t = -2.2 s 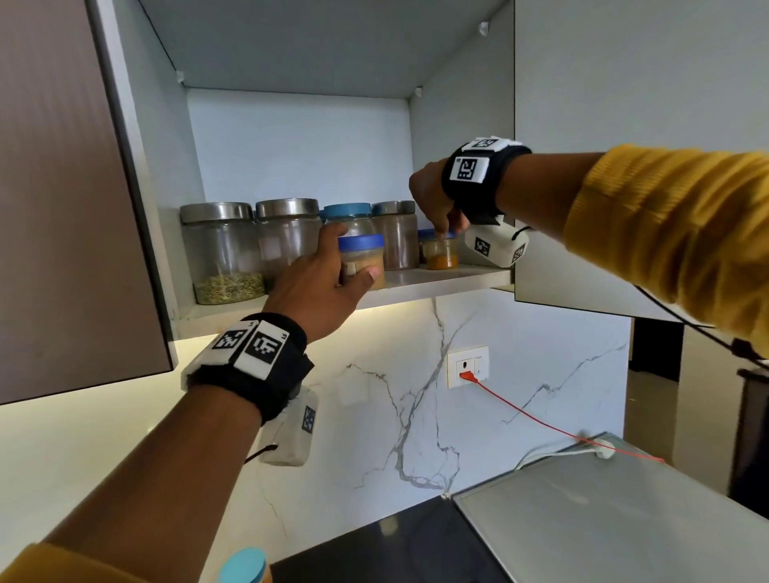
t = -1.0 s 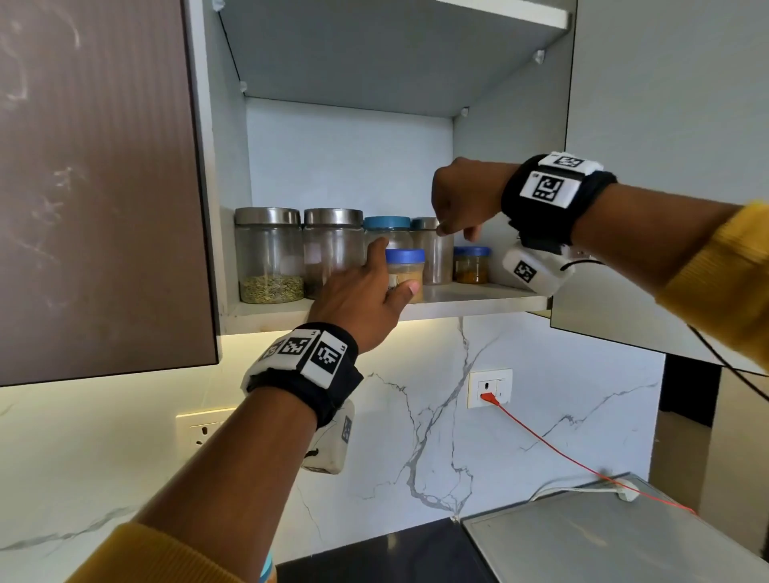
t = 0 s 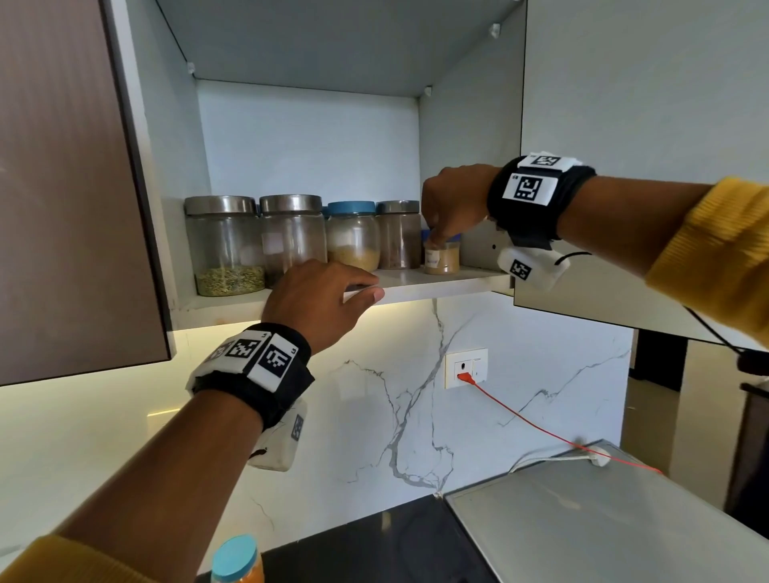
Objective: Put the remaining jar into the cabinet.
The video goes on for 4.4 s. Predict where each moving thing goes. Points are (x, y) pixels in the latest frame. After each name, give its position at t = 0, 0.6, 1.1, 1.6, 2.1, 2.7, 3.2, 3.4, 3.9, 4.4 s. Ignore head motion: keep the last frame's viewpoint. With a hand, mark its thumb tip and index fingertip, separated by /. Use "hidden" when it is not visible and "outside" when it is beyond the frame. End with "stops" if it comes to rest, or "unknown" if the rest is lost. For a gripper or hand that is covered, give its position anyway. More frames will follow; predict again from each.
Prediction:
small blue-lidded jar of beige powder: (441, 252) (454, 250) stops
left hand: (381, 288)/(377, 280) (381, 288)/(374, 279) (381, 290)/(374, 279) (381, 288)/(375, 279) (381, 289)/(375, 279) (381, 286)/(379, 279) (407, 409)/(408, 403) (393, 527)/(397, 521) outside outside
right hand: (431, 241)/(452, 230) (448, 230)/(459, 219) (458, 237)/(463, 218) (445, 235)/(439, 219) (433, 260)/(430, 241) (414, 241)/(419, 226) (424, 343)/(418, 345) (412, 481)/(416, 477) outside outside

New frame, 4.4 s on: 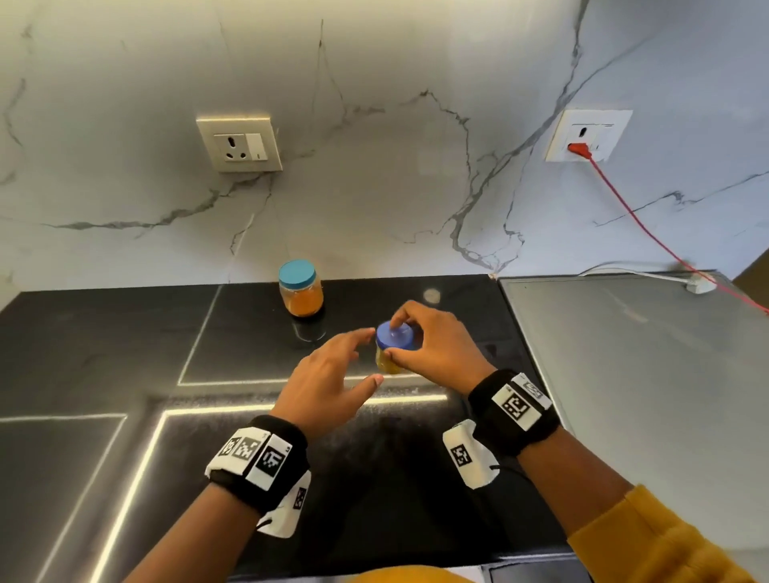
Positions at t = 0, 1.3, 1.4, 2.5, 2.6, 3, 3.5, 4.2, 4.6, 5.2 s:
small blue-lidded jar of yellow spice: (394, 346) (186, 367) (185, 364) hidden hidden outside outside outside outside outside
teal-lidded jar of orange powder: (300, 288) (297, 290) (297, 290) outside outside outside outside outside stops
left hand: (383, 378)/(376, 331) (216, 383)/(181, 334) (215, 381)/(180, 331) outside outside outside outside outside outside outside
right hand: (385, 355)/(395, 332) (292, 292)/(295, 269) (291, 292)/(295, 269) outside outside unknown

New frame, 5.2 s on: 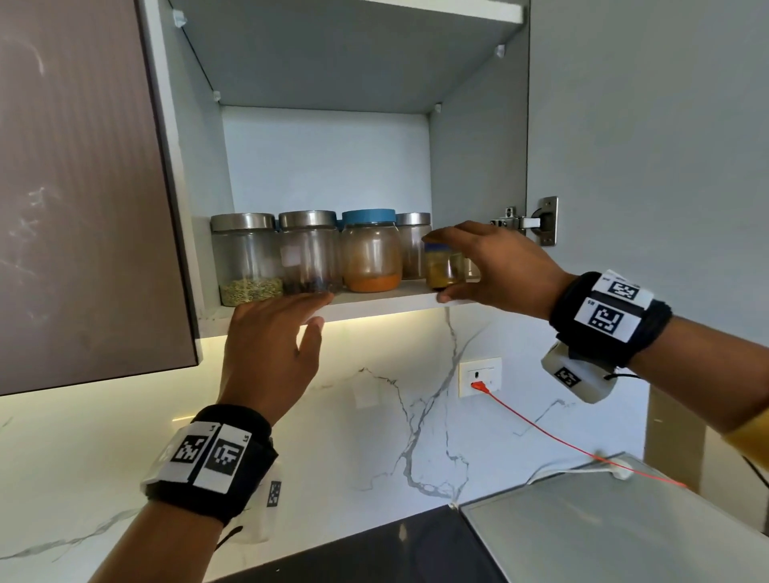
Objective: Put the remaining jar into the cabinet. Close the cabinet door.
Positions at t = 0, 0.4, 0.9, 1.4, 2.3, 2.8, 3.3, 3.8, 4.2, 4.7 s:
small blue-lidded jar of yellow spice: (445, 266) (467, 266) (485, 261) stops
brown cabinet door with grey inner face: (650, 162) (650, 162) (650, 162) (650, 162) (650, 162) (650, 162) (650, 162) (650, 162) outside outside
left hand: (320, 322)/(327, 297) (316, 322)/(324, 300) (315, 326)/(321, 302) (315, 326)/(322, 302) (328, 347)/(318, 302) (330, 341)/(319, 304) (496, 362)/(479, 292) outside outside unknown
right hand: (441, 295)/(429, 243) (481, 260)/(450, 239) (502, 242)/(485, 242) (498, 245)/(488, 244) (395, 356)/(415, 297) (395, 353)/(411, 302) (628, 393)/(634, 293) unknown

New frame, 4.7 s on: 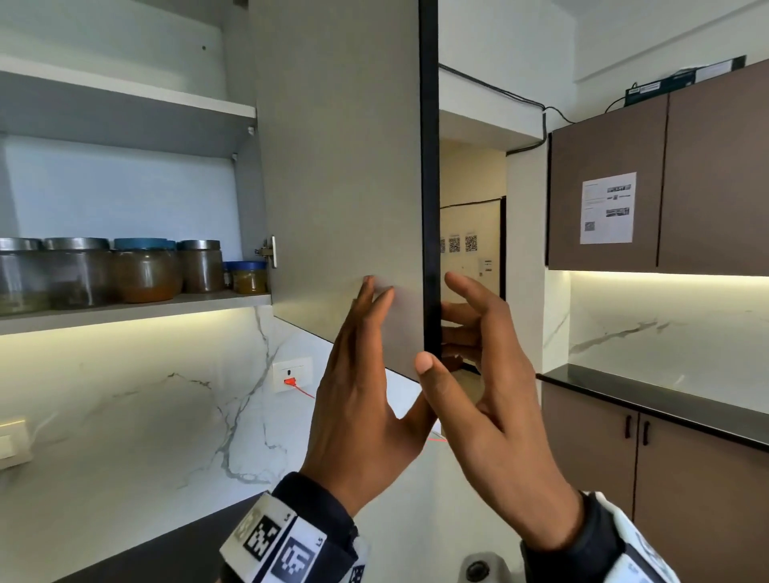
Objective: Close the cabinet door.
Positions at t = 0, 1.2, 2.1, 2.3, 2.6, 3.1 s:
brown cabinet door with grey inner face: (352, 178) (64, 187) (114, 216) (117, 222) (121, 224) (121, 213)
left hand: (441, 387)/(388, 293) outside (87, 353)/(37, 296) (86, 352)/(40, 296) (85, 354)/(42, 296) (69, 378)/(46, 325)
right hand: (422, 366)/(446, 282) (115, 313)/(140, 260) (125, 316)/(149, 271) (126, 315)/(150, 271) (124, 315)/(149, 271) (128, 343)/(135, 313)

